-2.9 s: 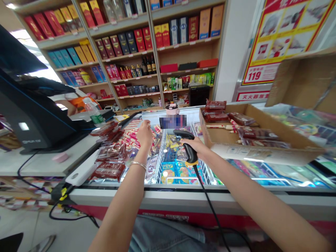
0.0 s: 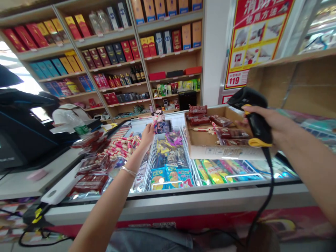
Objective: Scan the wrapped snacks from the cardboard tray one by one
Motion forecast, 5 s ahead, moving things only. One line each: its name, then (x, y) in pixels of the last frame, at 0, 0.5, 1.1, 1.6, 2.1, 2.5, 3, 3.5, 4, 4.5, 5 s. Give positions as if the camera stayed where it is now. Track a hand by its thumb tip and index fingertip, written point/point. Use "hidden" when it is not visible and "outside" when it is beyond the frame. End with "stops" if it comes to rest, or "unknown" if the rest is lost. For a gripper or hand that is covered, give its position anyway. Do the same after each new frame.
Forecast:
black and yellow barcode scanner: (254, 116) (165, 137) (166, 151) (164, 154) (164, 153) (164, 154) (164, 154) (164, 153) (165, 153) (207, 140) (265, 123)
small pink and cream snack stick: (156, 123) (133, 129) (130, 132) (129, 133) (130, 133) (129, 133) (107, 131) hidden hidden hidden hidden
left hand: (153, 124)/(156, 126) (139, 129)/(137, 129) (133, 129)/(132, 138) (131, 130)/(131, 139) (134, 130)/(132, 139) (132, 130)/(133, 134) (110, 131)/(112, 131) (123, 140)/(124, 138) (126, 138)/(125, 136) (127, 139)/(125, 139) (155, 124)/(154, 119)
right hand: (242, 111)/(243, 114) (157, 132)/(162, 128) (158, 149)/(162, 145) stops

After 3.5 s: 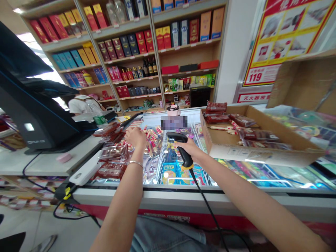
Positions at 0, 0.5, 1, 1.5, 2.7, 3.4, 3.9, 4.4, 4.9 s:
black and yellow barcode scanner: (182, 148) (183, 148) (231, 139) (308, 124) (322, 119) (188, 139) (189, 145) stops
small pink and cream snack stick: hidden hidden hidden hidden (206, 113) (155, 127) (153, 126) (138, 124) hidden
left hand: (140, 131)/(140, 130) (143, 130)/(141, 128) (142, 131)/(141, 131) (173, 118)/(172, 113) (201, 112)/(201, 111) (158, 125)/(159, 123) (155, 124)/(156, 122) (147, 124)/(148, 121) (145, 128)/(147, 133)

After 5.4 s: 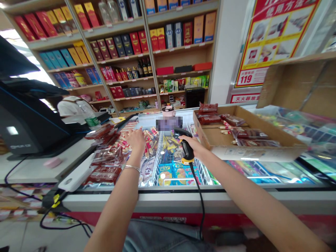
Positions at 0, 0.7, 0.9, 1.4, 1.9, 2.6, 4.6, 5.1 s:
black and yellow barcode scanner: (186, 144) (184, 142) (212, 131) outside (329, 127) (326, 124) (186, 145) (186, 145)
dark red snack packet: (249, 134) (249, 134) (249, 134) (249, 134) (249, 134) (226, 122) (150, 126) (150, 126)
left hand: (142, 132)/(142, 135) (144, 128)/(142, 134) (152, 125)/(151, 132) (236, 122)/(233, 117) (239, 137)/(237, 130) (223, 128)/(223, 118) (154, 133)/(154, 125) (155, 133)/(156, 123)
right hand: (179, 138)/(181, 139) (176, 137)/(180, 135) (202, 124)/(205, 121) (318, 121)/(320, 125) (309, 119)/(312, 125) (307, 117)/(310, 123) (177, 141)/(178, 140) (178, 142)/(179, 140)

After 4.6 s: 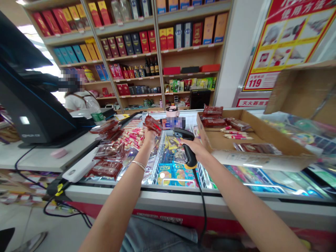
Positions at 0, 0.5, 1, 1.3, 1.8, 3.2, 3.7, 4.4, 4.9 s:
black and yellow barcode scanner: (187, 146) (188, 146) (189, 145) (190, 145) (190, 145) (189, 144) (188, 145) (188, 146) (242, 125)
dark red snack packet: (153, 125) (153, 125) (153, 125) (152, 124) (153, 124) (154, 122) (123, 134) (79, 150) (81, 151)
right hand: (179, 141)/(180, 140) (180, 142)/(181, 140) (181, 140)/(183, 139) (181, 140)/(183, 139) (182, 140)/(183, 139) (181, 138)/(184, 137) (180, 139)/(182, 140) (180, 140)/(183, 141) (226, 118)/(228, 114)

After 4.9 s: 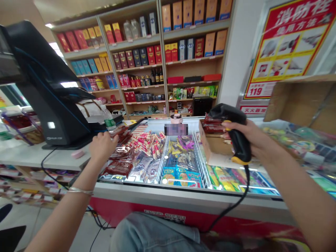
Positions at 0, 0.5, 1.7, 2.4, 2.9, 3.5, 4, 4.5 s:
black and yellow barcode scanner: (235, 132) outside (289, 111) (188, 145) (188, 149) (189, 150) (190, 150) (191, 147)
small pink and cream snack stick: hidden hidden (173, 121) (159, 130) (157, 132) (158, 131) (159, 131) (144, 131)
left hand: (120, 136)/(112, 136) (206, 130)/(204, 129) (170, 123)/(169, 122) (163, 128)/(162, 131) (159, 130)/(159, 131) (160, 134)/(163, 129) (161, 132)/(164, 129) (147, 132)/(150, 131)
right hand: (222, 126)/(224, 123) outside (277, 105)/(278, 106) (181, 139)/(183, 140) (182, 144)/(183, 144) (183, 145)/(185, 144) (183, 143)/(186, 144) (187, 139)/(188, 142)

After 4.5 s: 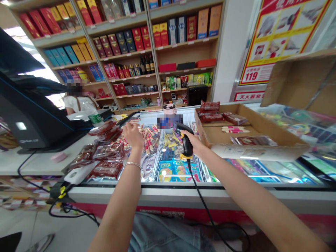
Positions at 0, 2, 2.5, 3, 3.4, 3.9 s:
black and yellow barcode scanner: (186, 139) (316, 125) (314, 125) (320, 115) (214, 119) (184, 143)
dark red snack packet: (253, 141) (256, 141) (233, 133) (227, 103) (152, 123) (147, 123)
left hand: (137, 127)/(140, 125) (247, 144)/(240, 144) (230, 126)/(225, 123) (228, 114)/(221, 100) (154, 125)/(152, 118) (149, 130)/(149, 116)
right hand: (182, 132)/(183, 134) (302, 118)/(305, 121) (301, 118)/(304, 122) (305, 108)/(306, 111) (204, 110)/(205, 110) (177, 138)/(178, 137)

